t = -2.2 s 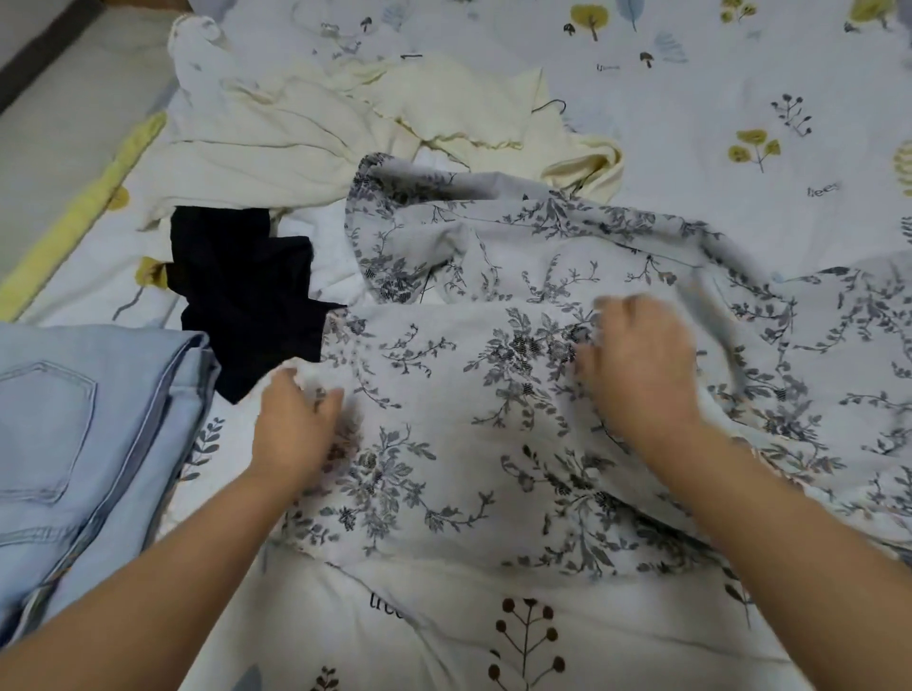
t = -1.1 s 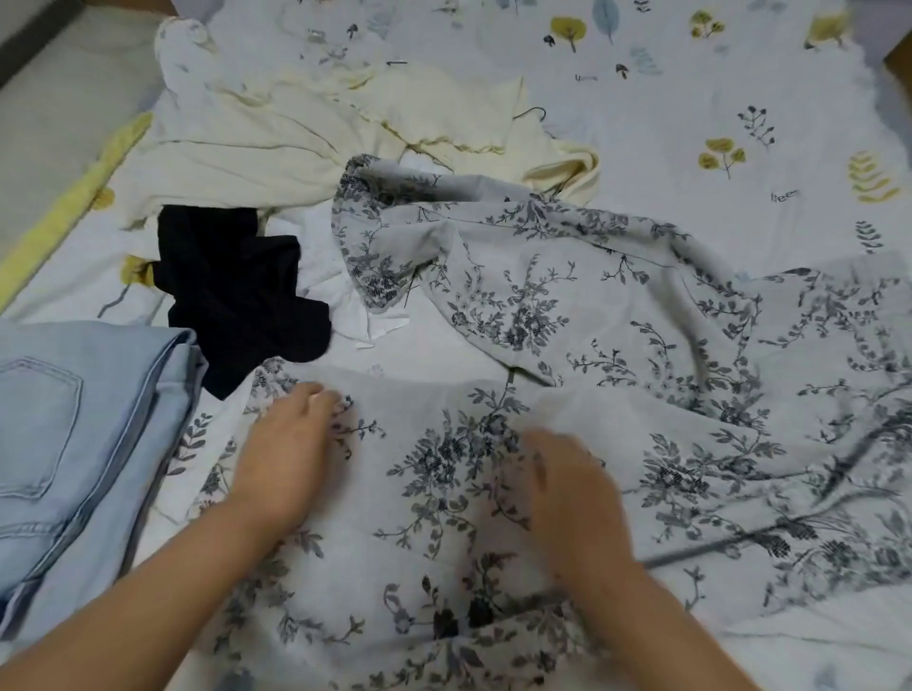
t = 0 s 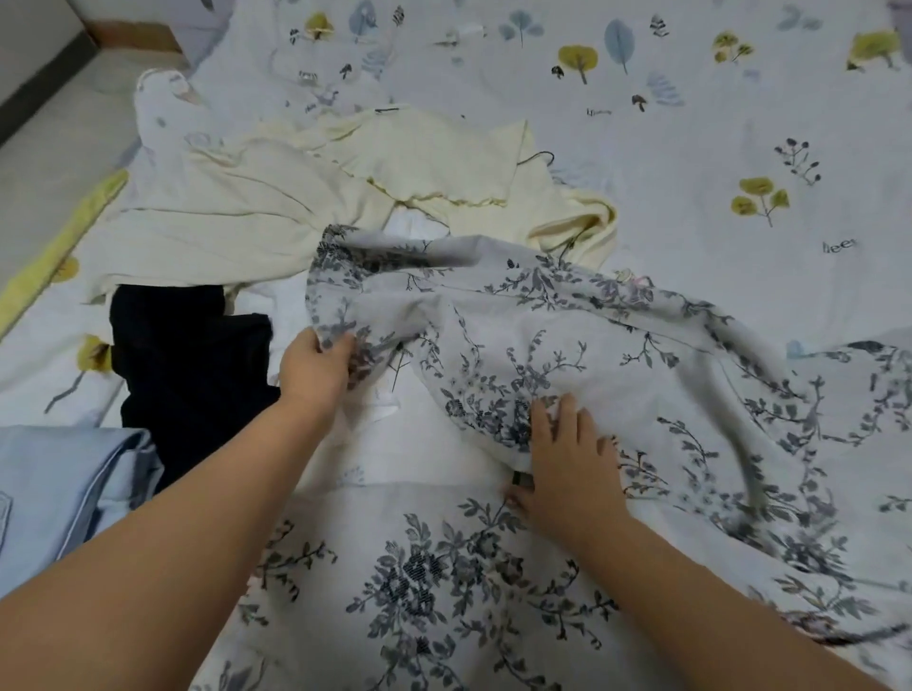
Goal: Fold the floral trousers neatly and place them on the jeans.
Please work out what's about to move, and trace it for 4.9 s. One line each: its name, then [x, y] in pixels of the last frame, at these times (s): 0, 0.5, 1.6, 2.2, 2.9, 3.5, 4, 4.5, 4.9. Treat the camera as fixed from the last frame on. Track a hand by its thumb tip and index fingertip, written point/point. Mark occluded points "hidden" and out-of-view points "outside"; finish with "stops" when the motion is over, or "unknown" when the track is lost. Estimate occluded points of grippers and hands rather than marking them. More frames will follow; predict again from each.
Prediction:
grey floral trousers: [613, 477] [540, 508] [461, 479] [476, 479] [579, 502] [709, 544] [817, 551] [708, 483] [769, 465]
left hand: [347, 330]/[341, 335] [101, 456]/[66, 488] [165, 283]/[143, 284] [372, 446]/[359, 391] [597, 550]/[599, 517] outside outside [776, 569]/[766, 519] [776, 505]/[790, 497]
right hand: [516, 473]/[540, 393] [488, 579]/[462, 505] [587, 279]/[589, 298] [458, 467]/[482, 420] [716, 596]/[691, 557] outside outside outside outside

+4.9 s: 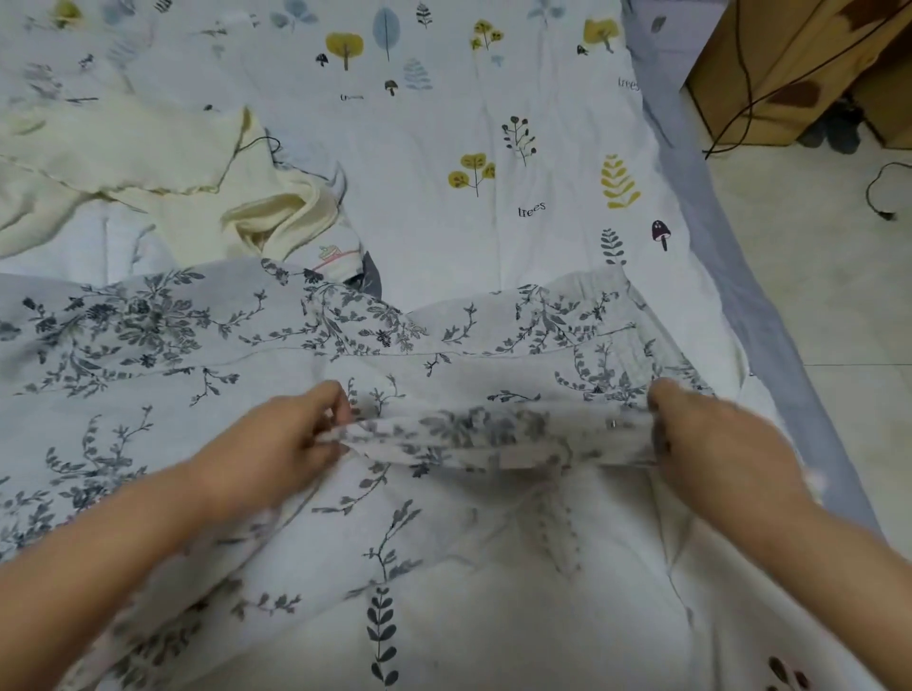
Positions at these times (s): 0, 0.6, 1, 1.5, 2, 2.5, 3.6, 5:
grey floral trousers: [328, 406] [346, 398] [374, 393] [414, 393] [452, 415] [444, 414] [432, 404] [163, 422]
left hand: [353, 440]/[348, 431] [332, 398]/[327, 378] [338, 304]/[329, 285] [379, 311]/[359, 316] [415, 360]/[408, 344] [401, 310]/[373, 290] [407, 370]/[400, 355] outside
right hand: [667, 433]/[652, 407] [609, 302]/[644, 276] [621, 322]/[647, 334] [654, 313]/[674, 318] [732, 354]/[761, 331] [680, 310]/[676, 310] [538, 374]/[556, 343] [104, 484]/[99, 422]

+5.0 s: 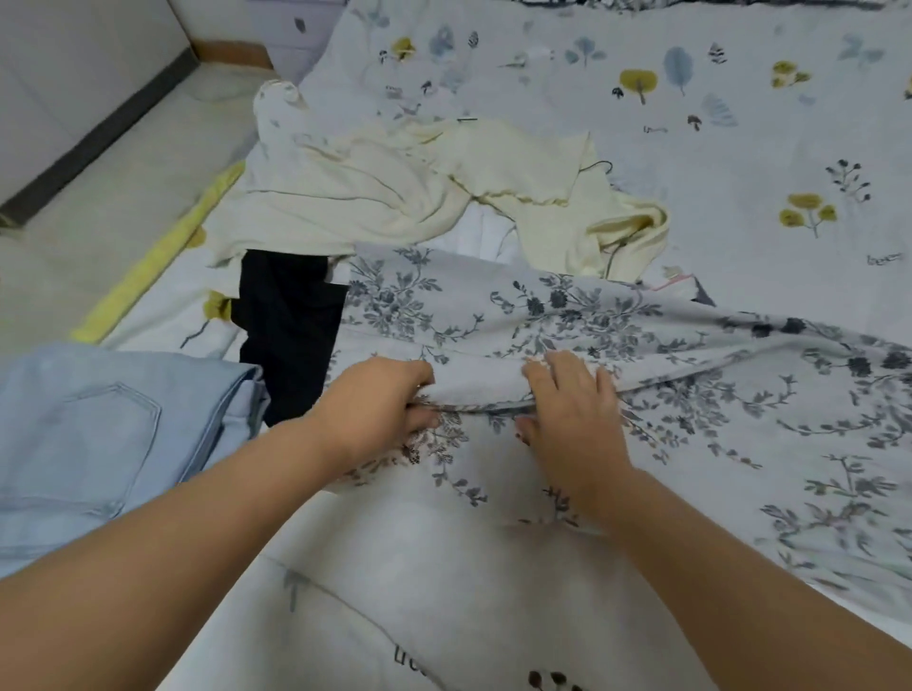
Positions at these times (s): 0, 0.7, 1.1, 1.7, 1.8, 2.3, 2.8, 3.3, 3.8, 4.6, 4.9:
grey floral trousers: [641, 406] [555, 395] [528, 350] [509, 380] [500, 375] [488, 379] [496, 394] [476, 425] [579, 432] [612, 453] [693, 446]
left hand: [443, 409]/[430, 382] [395, 292]/[370, 309] [364, 234]/[363, 236] [389, 291]/[368, 287] [387, 303]/[373, 306] [346, 388]/[324, 405] [357, 401]/[348, 407] [289, 481]/[259, 477] [353, 446]/[320, 401] [316, 424]/[290, 420] [481, 379]/[461, 335]
right hand: [534, 444]/[537, 391] [562, 301]/[579, 295] [604, 244]/[609, 259] [441, 268]/[463, 278] [441, 258]/[466, 267] [457, 247]/[480, 244] [460, 287]/[492, 305] [392, 316]/[415, 275] [410, 468]/[424, 412] [582, 475]/[603, 429] [586, 434]/[593, 396]

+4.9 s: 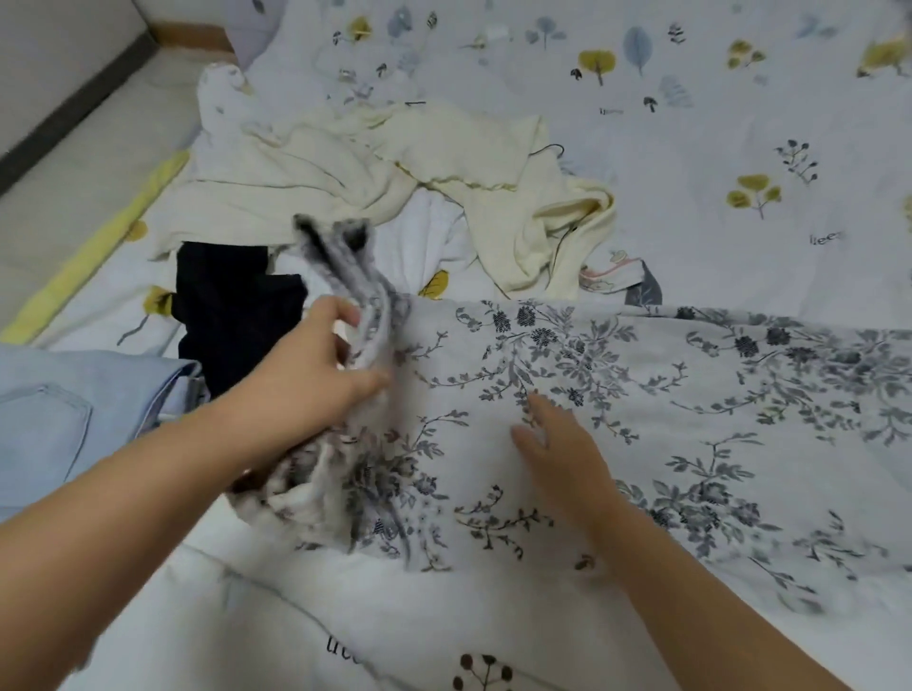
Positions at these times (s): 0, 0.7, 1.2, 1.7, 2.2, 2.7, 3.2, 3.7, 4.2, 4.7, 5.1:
grey floral trousers: [598, 427] [668, 426] [695, 428] [707, 433] [717, 446] [703, 457] [709, 449] [714, 450] [724, 445] [707, 437] [708, 437]
left hand: [391, 367]/[371, 324] [481, 381]/[484, 361] [489, 408]/[461, 415] [509, 455]/[490, 461] [511, 571]/[486, 515] [517, 628]/[506, 655] [484, 456]/[461, 440] [604, 462]/[577, 399] [651, 482]/[620, 417] [721, 477]/[693, 420] [782, 501]/[727, 437]
right hand: [514, 419]/[526, 381] [580, 387]/[576, 350] [672, 399]/[683, 377] [716, 424]/[743, 416] [579, 552]/[564, 484] [609, 665]/[570, 543] [708, 467]/[734, 438] [692, 448]/[728, 418] [666, 453]/[698, 404] outside outside

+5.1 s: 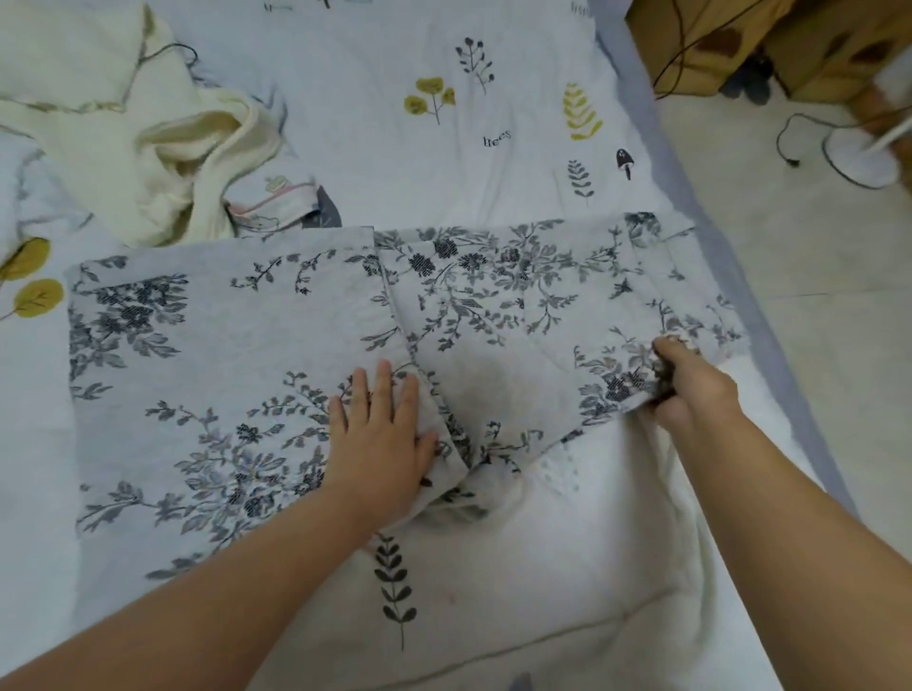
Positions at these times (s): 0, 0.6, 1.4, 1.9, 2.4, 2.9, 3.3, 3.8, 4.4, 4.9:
grey floral trousers: [385, 370] [360, 350] [338, 385] [331, 400] [346, 400] [370, 385] [374, 377] [313, 368] [29, 436] outside
left hand: [438, 419]/[407, 365] [209, 251]/[276, 257] [99, 428]/[8, 399] [213, 398]/[150, 340] [282, 419]/[248, 349] [144, 448]/[69, 424] [103, 455]/[81, 425] outside unknown
right hand: [641, 343]/[652, 348] [371, 337]/[377, 305] [388, 416]/[430, 356] [379, 416]/[428, 357] [299, 459]/[328, 418] [389, 376]/[431, 324] [370, 365]/[390, 309] [93, 337]/[101, 223] unknown

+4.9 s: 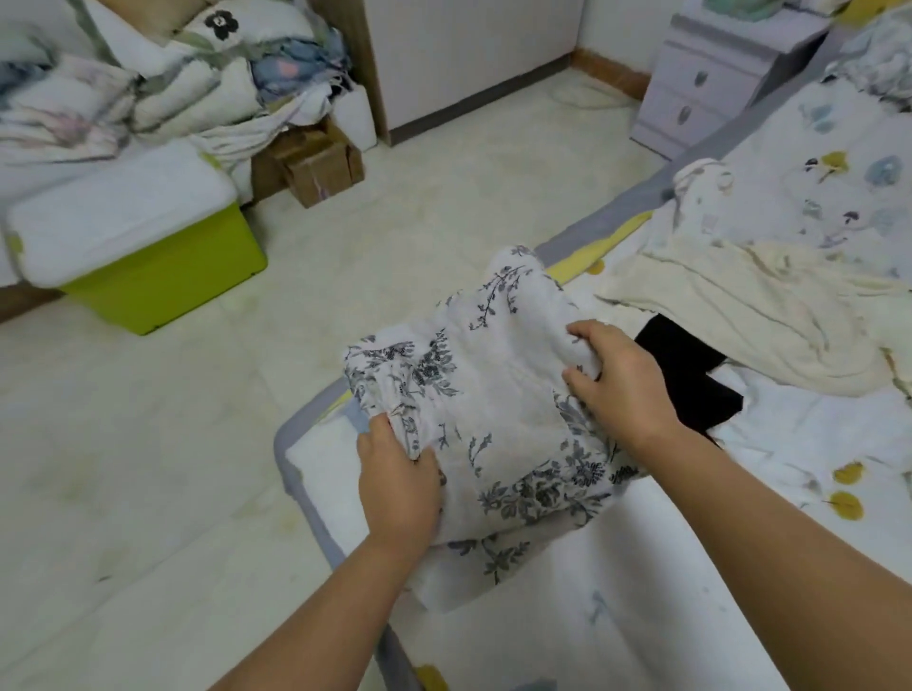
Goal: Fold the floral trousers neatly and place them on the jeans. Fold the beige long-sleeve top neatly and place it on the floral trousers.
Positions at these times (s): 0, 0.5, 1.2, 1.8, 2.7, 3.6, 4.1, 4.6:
grey floral trousers: [492, 420] [450, 400] [469, 383] [688, 425] stops
beige long-sleeve top: [755, 306] [755, 306] [755, 306] [755, 306] [757, 315] outside hidden hidden
left hand: [422, 445]/[401, 423] [423, 443]/[370, 409] [444, 420]/[433, 371] [614, 366]/[613, 361] [755, 340]/[742, 347] unknown
right hand: [565, 365]/[565, 325] [529, 365]/[560, 324] [497, 422]/[515, 384] [691, 423]/[684, 411] [798, 376]/[789, 383] outside unknown

